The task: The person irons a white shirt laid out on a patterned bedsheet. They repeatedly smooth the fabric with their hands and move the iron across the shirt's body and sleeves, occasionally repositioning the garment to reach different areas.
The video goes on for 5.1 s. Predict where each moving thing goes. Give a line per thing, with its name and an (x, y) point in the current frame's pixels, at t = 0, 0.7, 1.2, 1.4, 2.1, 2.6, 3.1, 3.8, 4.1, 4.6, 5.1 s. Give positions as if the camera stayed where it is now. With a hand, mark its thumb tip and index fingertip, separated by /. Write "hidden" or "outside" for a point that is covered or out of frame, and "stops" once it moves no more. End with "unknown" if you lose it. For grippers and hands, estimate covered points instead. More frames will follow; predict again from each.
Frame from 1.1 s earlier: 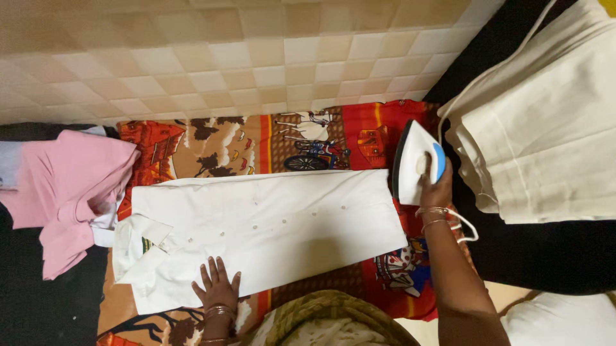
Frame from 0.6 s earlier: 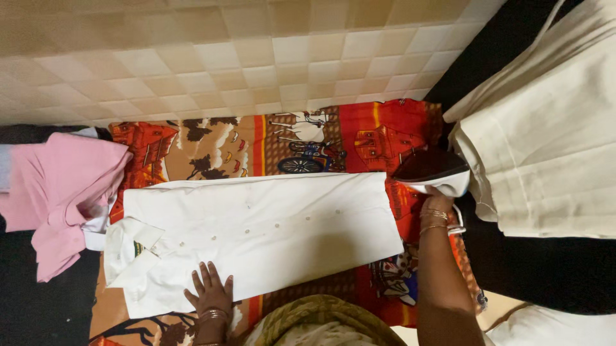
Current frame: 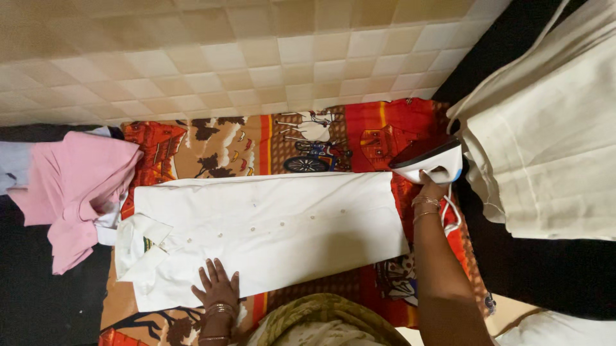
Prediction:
white buttoned shirt: (263, 235) (263, 235) (263, 235) (263, 235) (263, 235) (263, 235) (263, 235) (263, 235) (263, 235) (270, 227) (270, 225)
left hand: (236, 273)/(215, 259) (246, 268)/(224, 253) (188, 275)/(157, 266) (155, 271)/(113, 280) (159, 257)/(160, 261) (188, 248)/(172, 249) (200, 245)/(178, 258) (190, 230)/(198, 233) (193, 221)/(199, 218) (177, 250)/(178, 251) (191, 272)/(197, 278)
right hand: (420, 167)/(442, 158) (334, 212)/(348, 195) (343, 220)/(356, 200) (351, 223)/(370, 207) (307, 253)/(319, 232) (308, 254)/(321, 234) (307, 253)/(320, 233) (305, 262)/(316, 239) (301, 271)/(300, 252) (339, 273)/(339, 243) (370, 225)/(361, 203)

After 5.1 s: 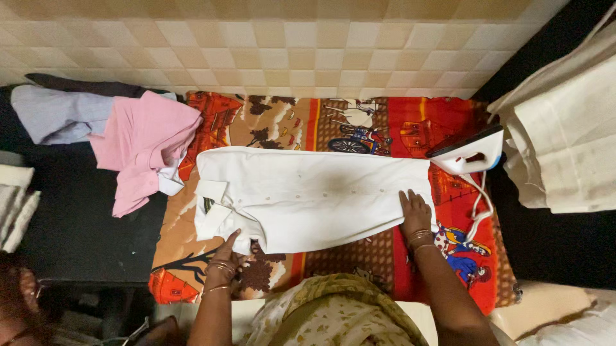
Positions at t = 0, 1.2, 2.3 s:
white buttoned shirt: (314, 198) (279, 226) (276, 207)
left hand: (237, 232)/(239, 239) (119, 215)/(121, 213) (288, 239)/(268, 195)
right hand: (408, 210)/(401, 188) (450, 217)/(440, 198) (319, 209)/(312, 185)

